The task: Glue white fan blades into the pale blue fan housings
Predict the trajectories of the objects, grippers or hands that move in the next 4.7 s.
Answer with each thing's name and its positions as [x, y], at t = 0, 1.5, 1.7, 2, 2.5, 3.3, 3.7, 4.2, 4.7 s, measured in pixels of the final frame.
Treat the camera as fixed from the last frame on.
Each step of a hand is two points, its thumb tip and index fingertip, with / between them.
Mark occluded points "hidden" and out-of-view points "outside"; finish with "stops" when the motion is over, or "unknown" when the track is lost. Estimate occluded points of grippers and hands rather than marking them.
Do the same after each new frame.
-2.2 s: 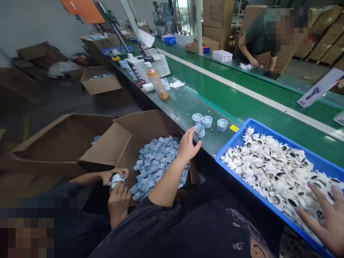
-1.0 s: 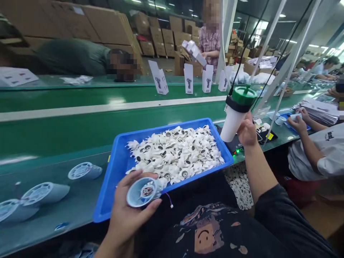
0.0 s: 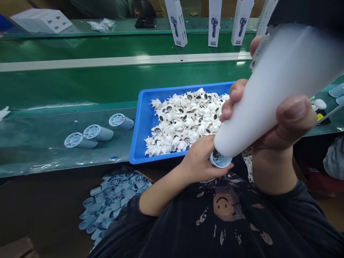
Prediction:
white glue dispenser with green cap: [279, 79] hidden [289, 45] stops
pale blue fan housing: [220, 158] [165, 135] [165, 134] [172, 131] [185, 135] [197, 147] [192, 145] [200, 135] [188, 123]
white fan blade: hidden hidden hidden hidden [207, 125] [183, 150] [182, 146] [200, 133] [187, 118]
left hand: [232, 162]/[227, 149] [176, 137]/[164, 123] [172, 137]/[156, 119] [170, 135]/[160, 118] [178, 144]/[173, 124] [192, 153]/[186, 138] [194, 153]/[184, 130] [204, 139]/[204, 120] [194, 126]/[189, 104]

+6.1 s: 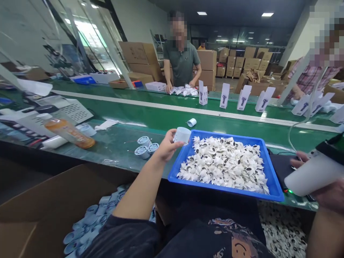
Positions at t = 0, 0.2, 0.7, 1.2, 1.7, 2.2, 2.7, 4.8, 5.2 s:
white glue dispenser with green cap: [317, 168] [322, 170] [294, 158] [292, 156] [308, 152] [315, 152] stops
pale blue fan housing: [182, 135] [198, 156] [245, 204] [247, 202] [234, 188] [212, 169] [210, 168] hidden [207, 130]
left hand: [185, 140]/[182, 131] [201, 165]/[200, 148] [254, 219]/[248, 201] [257, 215]/[247, 202] [235, 203]/[235, 179] [216, 178]/[212, 166] [214, 176]/[210, 163] unknown
right hand: [334, 168]/[306, 154] [331, 182]/[298, 159] [289, 168]/[265, 159] [296, 172]/[266, 138] [295, 169]/[279, 157] [259, 167]/[264, 157] [246, 164]/[249, 162] [271, 222]/[263, 216] [272, 220]/[265, 216]

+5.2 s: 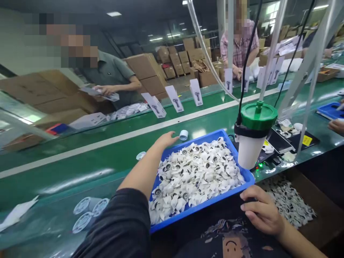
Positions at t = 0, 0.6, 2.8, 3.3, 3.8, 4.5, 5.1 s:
white glue dispenser with green cap: [254, 134] [254, 134] [258, 131] [260, 145] [222, 154] [249, 134] [253, 150]
pale blue fan housing: [184, 135] [190, 131] [203, 139] stops
pale blue fan housing: [101, 207] [101, 207] [105, 210] hidden hidden [221, 228] [220, 224]
left hand: [180, 135]/[175, 133] [191, 133]/[189, 130] [118, 208]/[102, 206] unknown
right hand: [249, 209]/[243, 209] [259, 204]/[253, 205] [258, 149]/[250, 122] [256, 179]/[242, 144] [230, 191]/[217, 153] [252, 205]/[214, 175] [226, 214]/[205, 148]

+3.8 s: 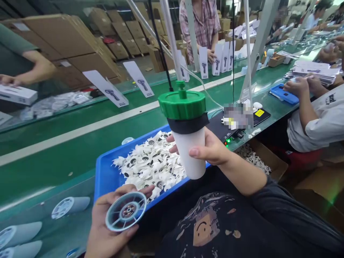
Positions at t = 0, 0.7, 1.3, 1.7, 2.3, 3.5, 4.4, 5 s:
white glue dispenser with green cap: [187, 133] [198, 110] [202, 127] [200, 120] [229, 109] [218, 106] stops
pale blue fan housing: hidden [192, 192] [195, 188] [197, 187] [147, 185] [136, 191] [174, 193] [173, 190]
right hand: [185, 157]/[178, 131] [181, 151]/[162, 144] [156, 162]/[148, 118] [141, 159]/[157, 123] [202, 137]/[203, 106] [178, 159]/[177, 162] [168, 195]/[167, 195] [166, 210]/[171, 195]

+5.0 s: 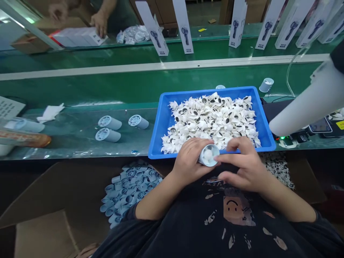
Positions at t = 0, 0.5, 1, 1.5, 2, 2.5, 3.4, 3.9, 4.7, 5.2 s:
white glue dispenser with green cap: [314, 97] [314, 97] [314, 97] [314, 97] [330, 95] [313, 98] [311, 100] [334, 55] stops
pale blue fan housing: [209, 155] [180, 79] [182, 89] stops
pale blue fan housing: [139, 122] [139, 122] [139, 115] [140, 106] [221, 153] [233, 172] [236, 171] [189, 142] [202, 158] [210, 163]
white fan blade: [210, 154] [177, 74] hidden hidden hidden hidden hidden hidden hidden hidden
white fan blade: hidden hidden hidden hidden hidden hidden hidden hidden [217, 154] [213, 163]
left hand: [220, 163]/[216, 144] [186, 84]/[178, 70] unknown
right hand: [216, 172]/[217, 161] [245, 171]/[237, 173] [248, 167]/[241, 169] outside outside/[282, 96] unknown

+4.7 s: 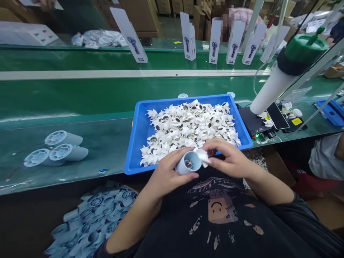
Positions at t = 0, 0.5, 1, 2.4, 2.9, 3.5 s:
pale blue fan housing: [189, 163] [197, 167] [169, 142] [199, 157] [195, 163] [191, 165]
white fan blade: [203, 156] [200, 166] [171, 140] hidden [197, 162] [192, 164]
left hand: [196, 174]/[192, 151] [204, 168]/[203, 152] [184, 153]/[176, 131] [203, 163]/[207, 148] [205, 175]/[200, 146] [201, 179]/[197, 149]
right hand: [206, 159]/[199, 153] [196, 168]/[195, 166] [218, 166]/[214, 168] [197, 158]/[200, 161] [207, 188]/[197, 163] [204, 193]/[192, 168]

